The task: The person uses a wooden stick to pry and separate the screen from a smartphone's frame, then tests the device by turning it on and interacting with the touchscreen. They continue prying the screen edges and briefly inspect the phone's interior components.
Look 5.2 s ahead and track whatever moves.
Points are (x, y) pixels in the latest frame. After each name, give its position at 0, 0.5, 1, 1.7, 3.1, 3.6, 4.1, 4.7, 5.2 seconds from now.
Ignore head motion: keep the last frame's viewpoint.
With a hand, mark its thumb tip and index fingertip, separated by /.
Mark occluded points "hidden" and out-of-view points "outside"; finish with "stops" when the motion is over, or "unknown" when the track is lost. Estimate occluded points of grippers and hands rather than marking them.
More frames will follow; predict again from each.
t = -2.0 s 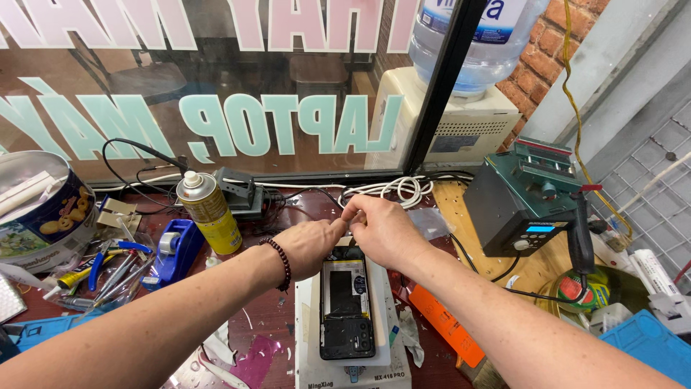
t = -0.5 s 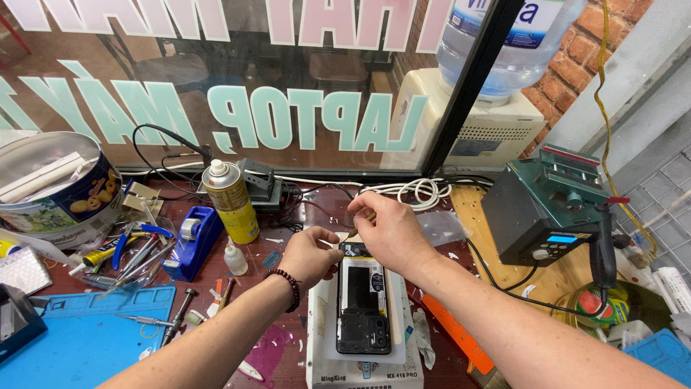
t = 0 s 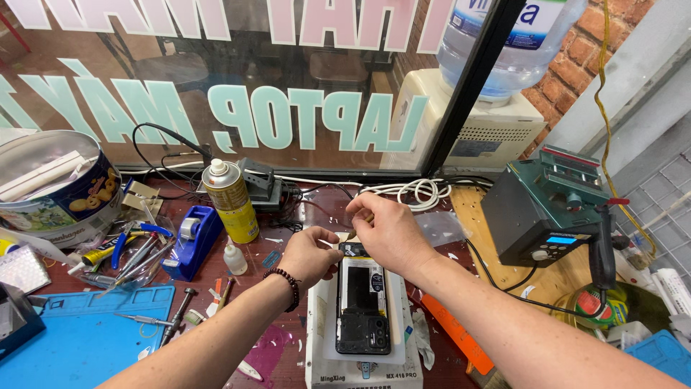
black smartphone: (363, 299) (364, 300) (363, 299) (363, 299) (330, 285) (223, 243) (216, 275) (282, 238) (344, 231)
wooden-colored pointed pry stick: (353, 231) (353, 231) (353, 231) (349, 230) (420, 250) (300, 238) (293, 303) (241, 298) hidden
left hand: (342, 254)/(337, 244) (342, 255)/(338, 244) (342, 255)/(338, 244) (339, 249)/(338, 244) (357, 263)/(317, 223) (219, 206)/(252, 225) (206, 235)/(248, 249) (204, 167)/(288, 208) (329, 223)/(329, 206)
right hand: (357, 219)/(352, 212) (358, 217)/(354, 211) (356, 219)/(351, 212) (352, 220)/(336, 213) (422, 240)/(413, 246) (299, 232)/(303, 235) (296, 290)/(297, 294) (330, 243)/(330, 234) (368, 263)/(381, 261)

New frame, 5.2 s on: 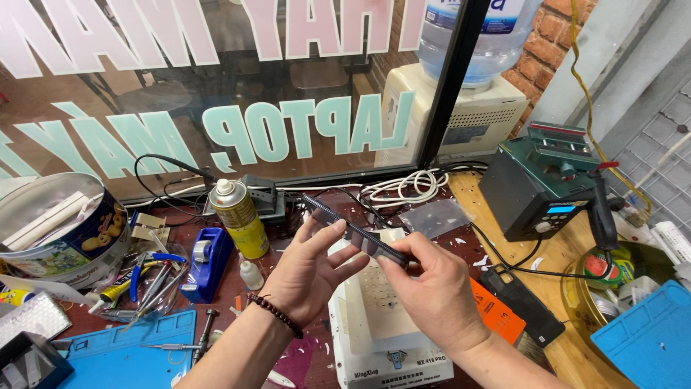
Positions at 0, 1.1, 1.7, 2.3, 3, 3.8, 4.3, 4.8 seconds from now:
black smartphone: (354, 231) (352, 247) (360, 251) (356, 264) (364, 276) (362, 248) (369, 240) (365, 261)
left hand: (339, 226)/(335, 210) (337, 231)/(339, 225) (352, 231)/(344, 212) (352, 236)/(357, 227) (369, 254)/(356, 218) (356, 244)/(352, 226) (368, 250)/(364, 238) (383, 262)/(385, 244)
right hand: (382, 259)/(393, 255) (370, 285)/(379, 273) (373, 299)/(387, 279) (369, 287)/(375, 255) (369, 237)/(371, 218) (381, 221)/(378, 208) (397, 214)/(370, 218) (400, 219)/(376, 225)

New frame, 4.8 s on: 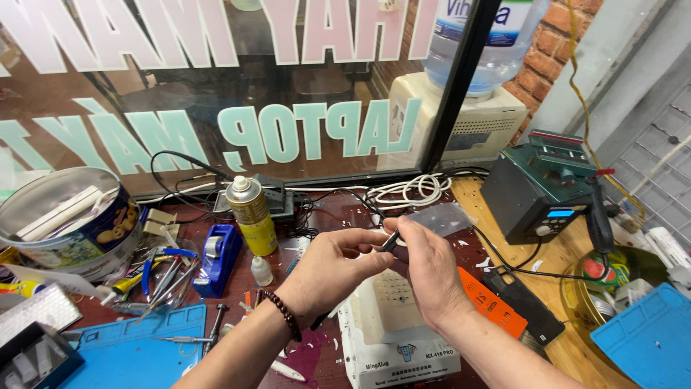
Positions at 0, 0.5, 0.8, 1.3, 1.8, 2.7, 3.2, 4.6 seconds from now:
black smartphone: (373, 259) (293, 302) (281, 324) (185, 348) (162, 357) (273, 290) (283, 292) (232, 289)
left hand: (391, 260)/(392, 243) (341, 269)/(331, 268) (325, 287)/(316, 302) (214, 279)/(215, 293) (192, 291)/(196, 302) (290, 254)/(293, 246) (303, 259)/(294, 247) (250, 308)/(206, 261)
right hand: (407, 220)/(383, 225) (339, 247)/(331, 241) (322, 273)/(320, 267) (243, 329)/(240, 322) (247, 371)/(244, 361) (291, 226)/(287, 221) (297, 236)/(296, 230) (254, 282)/(263, 291)

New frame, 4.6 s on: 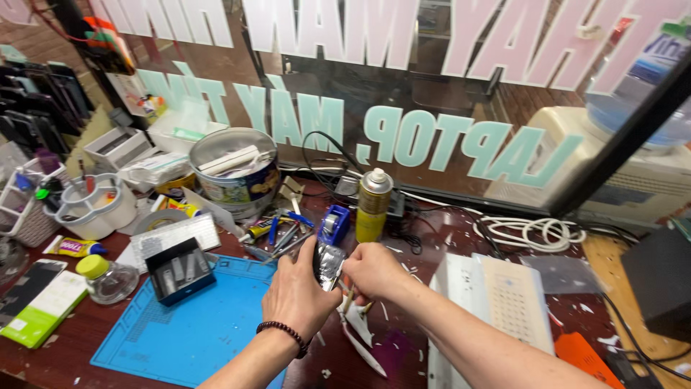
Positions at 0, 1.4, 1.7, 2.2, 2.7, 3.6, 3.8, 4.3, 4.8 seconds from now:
black smartphone: (328, 266) (237, 295) (237, 284) (282, 275) (323, 321) (367, 295) (367, 291) (379, 290) (474, 264)
left hand: (338, 288)/(314, 233) (254, 264)/(248, 262) (251, 253)/(254, 260) (295, 241)/(304, 265) (356, 289)/(355, 308) (319, 219)/(316, 220) (313, 220)/(311, 218) (383, 222)/(384, 216) (463, 185)/(484, 225)
right hand: (344, 266)/(349, 278) (297, 298)/(300, 287) (322, 312)/(325, 302) (410, 317)/(412, 319) (364, 265)/(353, 270) (414, 267)/(413, 291) (419, 266)/(420, 293) (428, 233)/(410, 245) (537, 239)/(509, 247)

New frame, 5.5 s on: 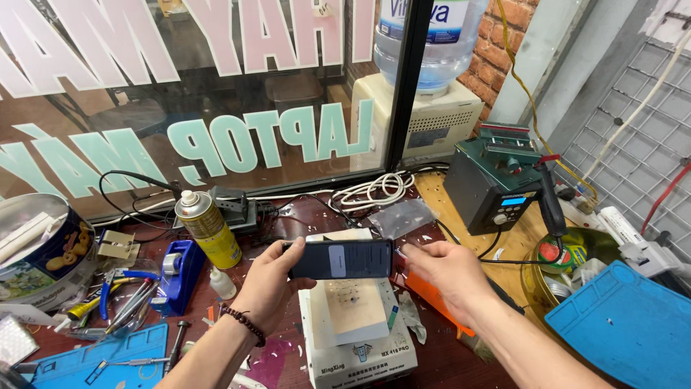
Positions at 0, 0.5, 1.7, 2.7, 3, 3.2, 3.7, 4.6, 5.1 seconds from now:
black smartphone: (339, 259) (346, 273) (346, 249) (355, 259) (360, 264) (362, 268) (356, 270) (352, 277) (344, 277)
left hand: (297, 239)/(308, 249) (309, 250)/(320, 254) (311, 211)/(360, 236) (338, 237)/(376, 252) (351, 257)/(362, 253) (349, 263)/(359, 235) (342, 242)/(375, 255) (337, 242)/(376, 266) (324, 238)/(371, 256)
right hand: (405, 246)/(406, 252) (378, 264)/(373, 252) (389, 205)/(371, 204) (390, 220)/(372, 213) (390, 225)/(372, 216) (393, 226)/(377, 217) (387, 227)/(372, 218) (380, 233)/(365, 221) (368, 230)/(355, 218)

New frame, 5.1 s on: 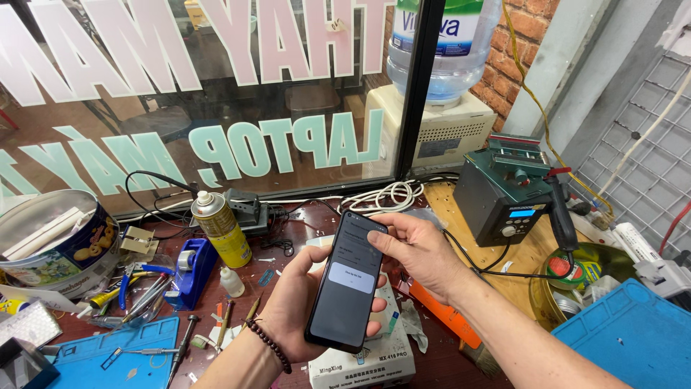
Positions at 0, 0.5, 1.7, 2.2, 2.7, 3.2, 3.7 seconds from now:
left hand: (328, 242)/(374, 262) (312, 244)/(364, 257) (312, 246)/(363, 255) (310, 247)/(361, 256) (312, 251)/(361, 255) stops
right hand: (372, 236)/(360, 224) (357, 233)/(348, 221) (364, 229)/(355, 221) (363, 233)/(356, 224) stops

